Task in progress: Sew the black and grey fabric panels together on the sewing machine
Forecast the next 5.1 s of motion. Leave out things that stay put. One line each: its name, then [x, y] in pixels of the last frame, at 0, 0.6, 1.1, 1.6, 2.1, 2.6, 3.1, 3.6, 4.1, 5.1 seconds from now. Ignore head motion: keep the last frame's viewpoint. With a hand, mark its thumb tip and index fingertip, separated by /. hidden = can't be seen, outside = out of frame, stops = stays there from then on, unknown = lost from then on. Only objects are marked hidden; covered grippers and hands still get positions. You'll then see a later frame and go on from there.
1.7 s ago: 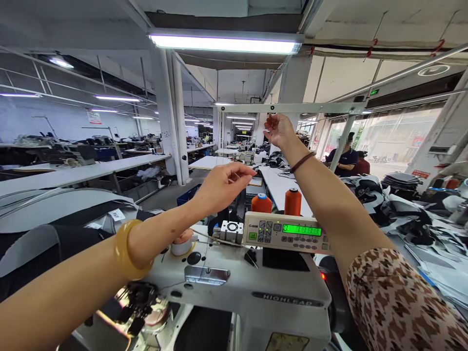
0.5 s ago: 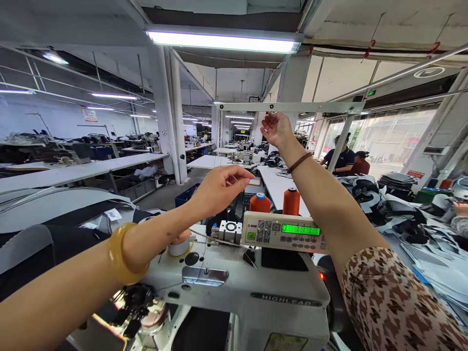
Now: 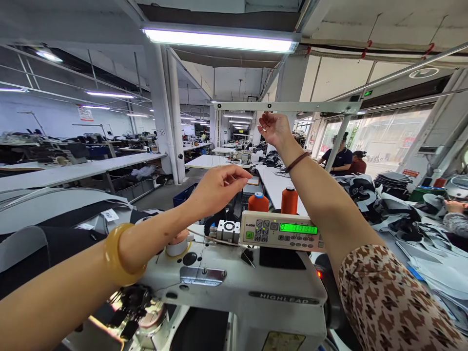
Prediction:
black sewing thread: [255, 164] [254, 165] [254, 167] [254, 168] [253, 170] stops
left hand: [248, 181]/[250, 183] [248, 183]/[249, 186] [250, 185]/[250, 187] [248, 186]/[249, 188] [243, 188]/[246, 191] [244, 190]/[247, 193] [243, 190]/[246, 193] stops

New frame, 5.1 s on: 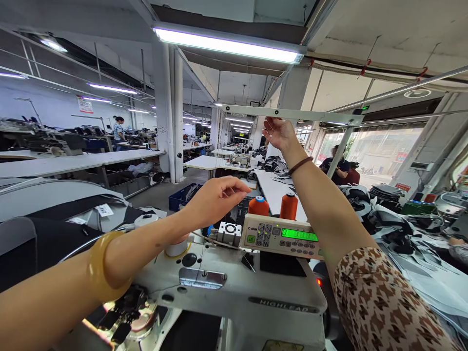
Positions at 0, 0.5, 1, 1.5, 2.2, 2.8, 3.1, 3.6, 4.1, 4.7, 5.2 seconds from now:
black sewing thread: [254, 175] [254, 176] [259, 148] [280, 107] [284, 129] outside outside [199, 302] [199, 303] [199, 301] [182, 332]
left hand: [246, 194]/[249, 197] [246, 193]/[248, 197] [252, 155]/[256, 156] [275, 115]/[281, 108] [301, 127]/[282, 132] outside outside [182, 338]/[195, 314] [188, 324]/[199, 306] [194, 311]/[202, 304] outside/[187, 336]
right hand: [269, 118]/[272, 120] [271, 118]/[272, 118] [271, 117]/[274, 118] [270, 116]/[273, 116] [284, 128]/[285, 119] outside outside [206, 277]/[214, 281] [197, 284]/[213, 287] [192, 295]/[204, 292] [182, 319]/[194, 316]

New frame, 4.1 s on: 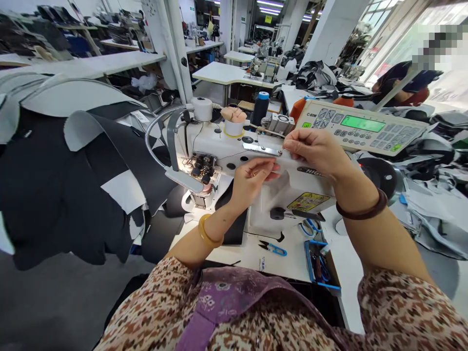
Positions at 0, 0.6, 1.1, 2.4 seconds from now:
black sewing thread: [279, 158] [279, 157] [277, 166] [268, 172]
left hand: [279, 163]/[275, 162] [284, 156]/[278, 161] [279, 171]/[274, 173] [272, 182]/[270, 182]
right hand: [279, 145]/[287, 152] [273, 152]/[277, 156] [278, 157]/[282, 161] [276, 157]/[270, 156]

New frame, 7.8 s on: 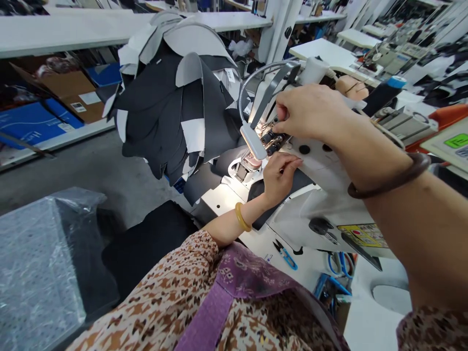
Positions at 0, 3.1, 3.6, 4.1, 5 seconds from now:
black sewing thread: [296, 158] [291, 164] [298, 167] [298, 185] [284, 186]
left hand: [299, 158]/[299, 163] [297, 157]/[290, 166] [305, 165]/[294, 174] [301, 185]/[294, 188] [281, 189]/[276, 193]
right hand: [278, 125]/[280, 119] outside unknown

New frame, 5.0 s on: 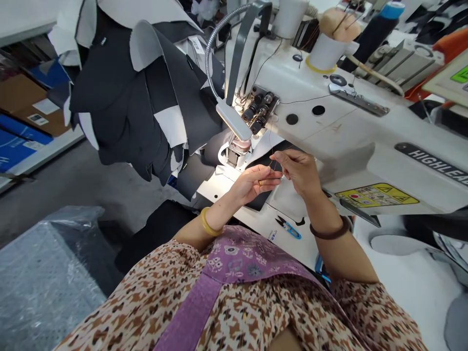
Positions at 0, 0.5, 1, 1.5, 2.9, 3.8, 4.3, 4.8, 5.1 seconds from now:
black sewing thread: [275, 165] [272, 162] [271, 161] [268, 118] [269, 119] [269, 117] [265, 119] [259, 122] [280, 128]
left hand: [272, 168]/[268, 174] [277, 171]/[270, 176] [278, 161]/[266, 166] [275, 114]/[263, 123] [267, 102]/[248, 119] [264, 128]/[261, 136] [260, 121]/[265, 117] [268, 137]/[264, 130] [277, 141]/[273, 133]

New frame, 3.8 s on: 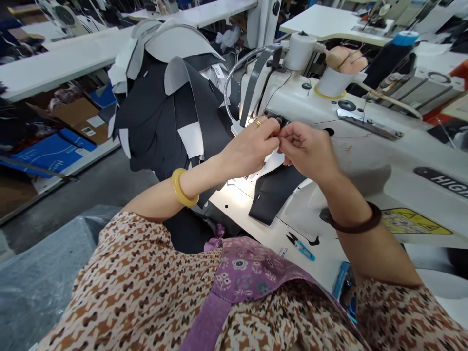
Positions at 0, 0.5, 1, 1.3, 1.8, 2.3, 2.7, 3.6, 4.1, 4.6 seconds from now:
black sewing thread: [279, 137] [275, 139] [270, 142] [290, 148] [277, 165] [270, 165] [261, 170] [283, 150] [280, 147] [293, 135]
left hand: [274, 147]/[271, 154] [271, 140]/[275, 138] [278, 155]/[274, 149] [286, 160]/[282, 153] [273, 166]/[269, 157] [268, 170]/[268, 164] [262, 179]/[263, 175] [289, 143]/[281, 153] [287, 150]/[272, 136] [290, 141]/[284, 139]
right hand: [277, 142]/[278, 144] [276, 143]/[275, 146] [274, 142]/[270, 145] [299, 149]/[294, 153] [285, 168]/[284, 163] [272, 168]/[273, 168] [265, 173]/[259, 170] [287, 154]/[282, 149] [286, 152]/[278, 132] [301, 122]/[298, 134]

